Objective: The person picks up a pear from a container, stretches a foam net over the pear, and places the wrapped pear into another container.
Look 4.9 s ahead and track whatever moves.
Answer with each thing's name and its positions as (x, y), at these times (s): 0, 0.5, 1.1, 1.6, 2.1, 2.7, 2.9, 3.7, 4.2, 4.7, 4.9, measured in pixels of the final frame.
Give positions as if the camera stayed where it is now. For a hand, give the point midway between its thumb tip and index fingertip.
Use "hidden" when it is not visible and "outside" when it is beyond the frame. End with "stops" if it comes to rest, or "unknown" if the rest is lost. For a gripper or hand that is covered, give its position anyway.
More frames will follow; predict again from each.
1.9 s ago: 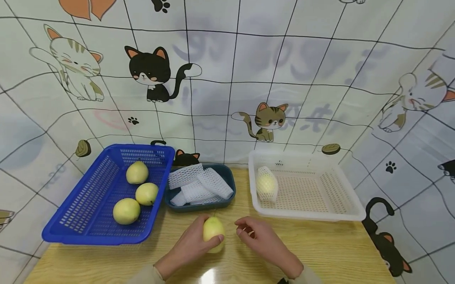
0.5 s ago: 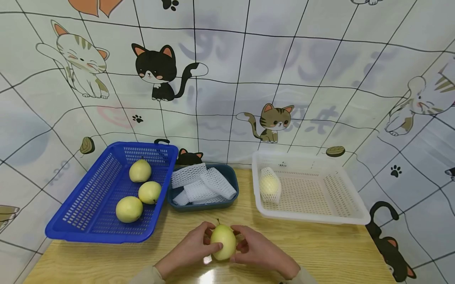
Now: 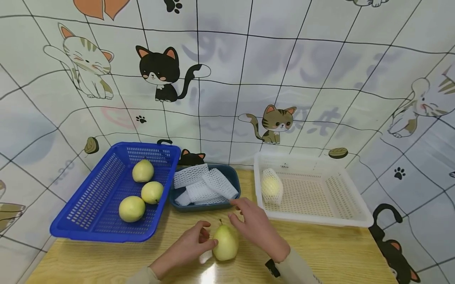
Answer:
white foam net sleeve: (221, 184) (217, 182) (216, 182) (219, 176) (226, 187) (233, 209) (234, 214) (227, 205) (225, 202) stops
left hand: (217, 234) (205, 226) (203, 223) (203, 219) (204, 209) (220, 203) (225, 208) (212, 201) (214, 201) (224, 205) (226, 205)
right hand: (232, 209) (223, 188) (227, 186) (231, 180) (238, 191) (250, 204) (251, 207) (247, 200) (232, 211) stops

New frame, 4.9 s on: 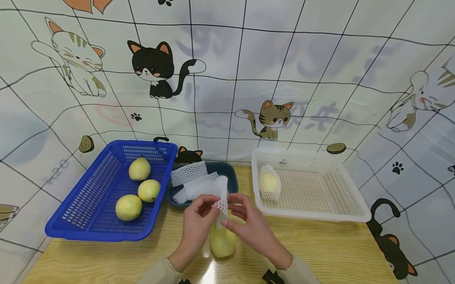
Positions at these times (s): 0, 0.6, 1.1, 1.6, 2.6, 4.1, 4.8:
white foam net sleeve: (222, 200) (227, 206) (230, 209) (230, 207) (218, 210) (218, 209) (217, 206)
left hand: (223, 203) (227, 206) (223, 205) (221, 209) (209, 205) (213, 219) (211, 217)
right hand: (228, 208) (238, 200) (242, 196) (246, 191) (238, 214) (232, 218) (232, 215)

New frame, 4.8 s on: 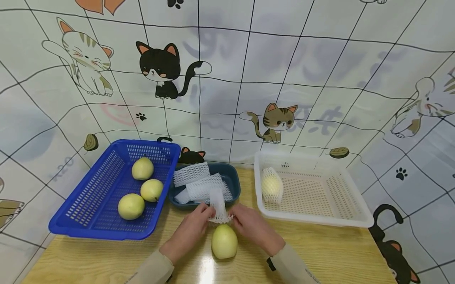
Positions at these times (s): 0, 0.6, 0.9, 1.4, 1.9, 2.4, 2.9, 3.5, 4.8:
yellow pear: (224, 241) (224, 241) (224, 241) (223, 246) (222, 244) (221, 234) (222, 224) (222, 225) (225, 215)
white foam net sleeve: (219, 207) (220, 215) (224, 219) (223, 223) (223, 221) (224, 211) (226, 203) (224, 202) (229, 199)
left hand: (213, 219) (215, 228) (217, 234) (221, 242) (222, 238) (223, 231) (223, 224) (224, 224) (226, 219)
right hand: (234, 217) (239, 226) (240, 237) (236, 247) (233, 245) (235, 233) (239, 224) (239, 220) (236, 205)

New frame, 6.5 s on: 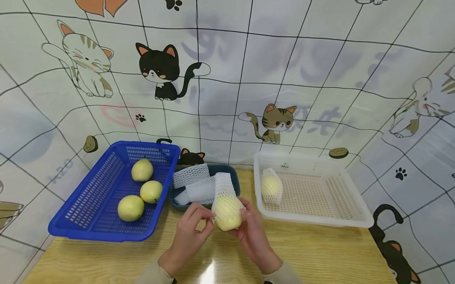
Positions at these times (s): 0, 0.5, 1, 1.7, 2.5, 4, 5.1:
yellow pear: (227, 213) (229, 212) (230, 213) (232, 213) (231, 205) (232, 199) (220, 207)
left hand: (213, 217) (214, 212) (214, 187) (216, 185) (220, 190) (218, 207) (216, 197)
right hand: (239, 204) (232, 208) (232, 211) (233, 211) (233, 203) (237, 197) (230, 209)

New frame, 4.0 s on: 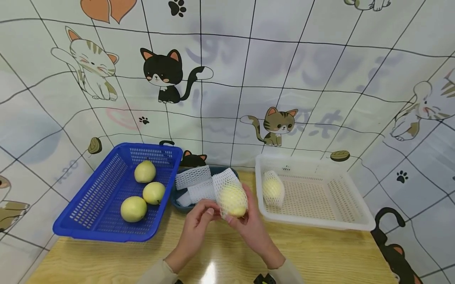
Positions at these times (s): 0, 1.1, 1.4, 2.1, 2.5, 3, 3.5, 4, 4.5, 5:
yellow pear: (233, 200) (222, 209) (223, 206) (223, 203) (225, 205) (230, 204) (233, 202) stops
white foam net sleeve: (229, 192) (222, 201) (223, 198) (224, 199) (226, 200) (230, 199) (234, 198) stops
left hand: (220, 209) (218, 199) (221, 198) (225, 203) (227, 206) (230, 207) (224, 209) (225, 207) (224, 219) (223, 217)
right hand: (239, 199) (232, 211) (235, 210) (231, 222) (247, 199) (236, 197) (243, 196) (241, 197) stops

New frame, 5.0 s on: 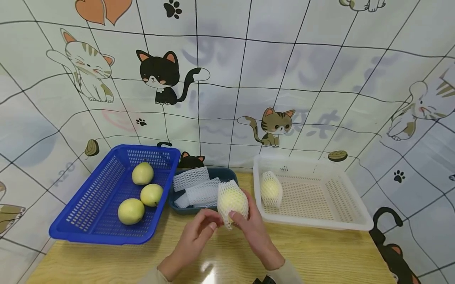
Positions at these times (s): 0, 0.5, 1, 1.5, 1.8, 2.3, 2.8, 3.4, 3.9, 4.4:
yellow pear: (233, 204) (227, 208) (219, 205) (216, 205) (217, 203) (221, 204) (230, 203) (233, 203) (232, 204) (241, 200)
white foam net sleeve: (231, 203) (226, 205) (218, 201) (215, 201) (217, 202) (221, 203) (230, 200) (233, 201) (231, 203) (241, 197)
left hand: (220, 219) (217, 200) (212, 196) (210, 195) (209, 194) (214, 194) (216, 194) (226, 211) (230, 225) (226, 223)
right hand: (238, 199) (231, 204) (229, 209) (223, 220) (220, 224) (234, 195) (238, 194) (242, 193) (240, 194) (251, 192)

